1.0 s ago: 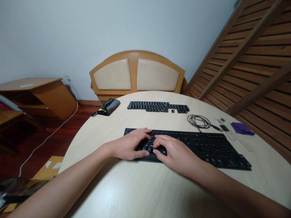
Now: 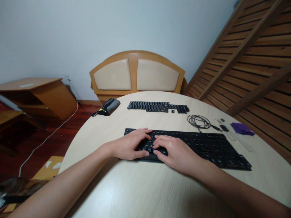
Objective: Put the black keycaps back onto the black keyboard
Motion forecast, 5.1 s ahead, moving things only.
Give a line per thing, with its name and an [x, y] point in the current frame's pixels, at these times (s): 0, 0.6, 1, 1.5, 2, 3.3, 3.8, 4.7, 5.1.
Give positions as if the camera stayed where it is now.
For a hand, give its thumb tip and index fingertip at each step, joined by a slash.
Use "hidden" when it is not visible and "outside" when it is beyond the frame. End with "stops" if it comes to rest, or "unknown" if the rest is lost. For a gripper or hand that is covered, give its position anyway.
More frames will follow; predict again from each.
black keycap: [147, 110] [147, 110] [147, 110] [147, 110] [146, 111] [154, 132] [159, 140] [157, 142] [157, 145]
left hand: [148, 156]/[151, 141] [147, 152]/[147, 142] [149, 162]/[146, 142] [151, 159]/[146, 142] [151, 159]/[147, 142] [152, 144]/[153, 134] [155, 145]/[157, 142] [154, 148]/[155, 144] [154, 149]/[154, 146]
right hand: [156, 151]/[154, 151] [151, 151]/[148, 150] [154, 135]/[151, 136] [150, 115]/[149, 109] [148, 112]/[147, 111] [159, 133]/[156, 132] [160, 138]/[158, 140] [163, 140]/[158, 141] [161, 146]/[157, 145]

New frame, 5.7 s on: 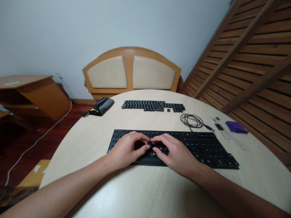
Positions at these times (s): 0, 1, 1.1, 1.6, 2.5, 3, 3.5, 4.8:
black keycap: [151, 145] [151, 150] [151, 150] [151, 149] [149, 151] stops
left hand: [148, 147]/[150, 143] [152, 151]/[150, 150] [151, 151]/[151, 149] [149, 153]/[151, 150] [149, 155]/[148, 151] [148, 154]/[149, 155] [146, 152]/[147, 147] [143, 166]/[147, 140]
right hand: [155, 148]/[150, 143] [155, 148]/[153, 150] [155, 149]/[153, 149] [156, 147]/[152, 148] [153, 152]/[150, 149] [152, 155]/[150, 154] [153, 151]/[151, 149] [150, 156]/[149, 156]

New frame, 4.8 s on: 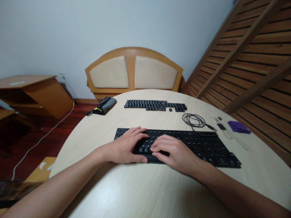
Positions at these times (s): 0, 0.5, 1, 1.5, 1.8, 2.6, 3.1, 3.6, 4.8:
black keycap: [147, 109] [147, 109] [147, 109] [147, 109] [147, 109] [147, 109] [147, 109] [147, 109] [158, 139]
left hand: [146, 163]/[149, 138] [148, 165]/[149, 135] [146, 149]/[149, 135] stops
right hand: [153, 154]/[152, 154] [154, 152]/[153, 155] [154, 151]/[152, 155] [154, 153]/[153, 156] [153, 154]/[153, 158] [155, 151]/[153, 155] [155, 136]/[153, 137] [149, 116]/[148, 109] [159, 139]/[156, 136]

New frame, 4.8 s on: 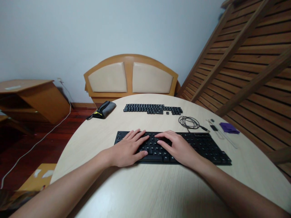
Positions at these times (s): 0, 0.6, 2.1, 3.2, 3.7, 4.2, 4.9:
black keycap: [156, 140] [156, 146] [156, 153] [157, 147] [155, 149] stops
right hand: [158, 141]/[154, 138] [157, 148]/[153, 146] [158, 157]/[156, 156] [158, 149]/[155, 147] [158, 151]/[154, 148] [157, 152]/[154, 152] [158, 153]/[157, 155]

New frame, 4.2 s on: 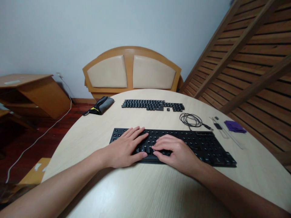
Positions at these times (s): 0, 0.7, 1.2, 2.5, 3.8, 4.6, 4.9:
right hand: [155, 151]/[151, 151] [156, 152]/[154, 154] stops

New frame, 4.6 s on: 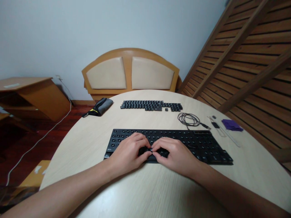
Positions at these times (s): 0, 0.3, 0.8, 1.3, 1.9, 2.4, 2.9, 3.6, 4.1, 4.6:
black keycap: [146, 110] [146, 110] [146, 110] [146, 110] [146, 110] [146, 110] [146, 110] [147, 115] [153, 144] [153, 148]
right hand: [156, 152]/[153, 153] [155, 152]/[153, 155] [156, 152]/[153, 154] [157, 152]/[153, 155] [157, 149]/[154, 151] [156, 136]/[153, 137] [149, 115]/[147, 109] [148, 117]/[148, 116] [157, 146]/[153, 143] [157, 150]/[155, 147]

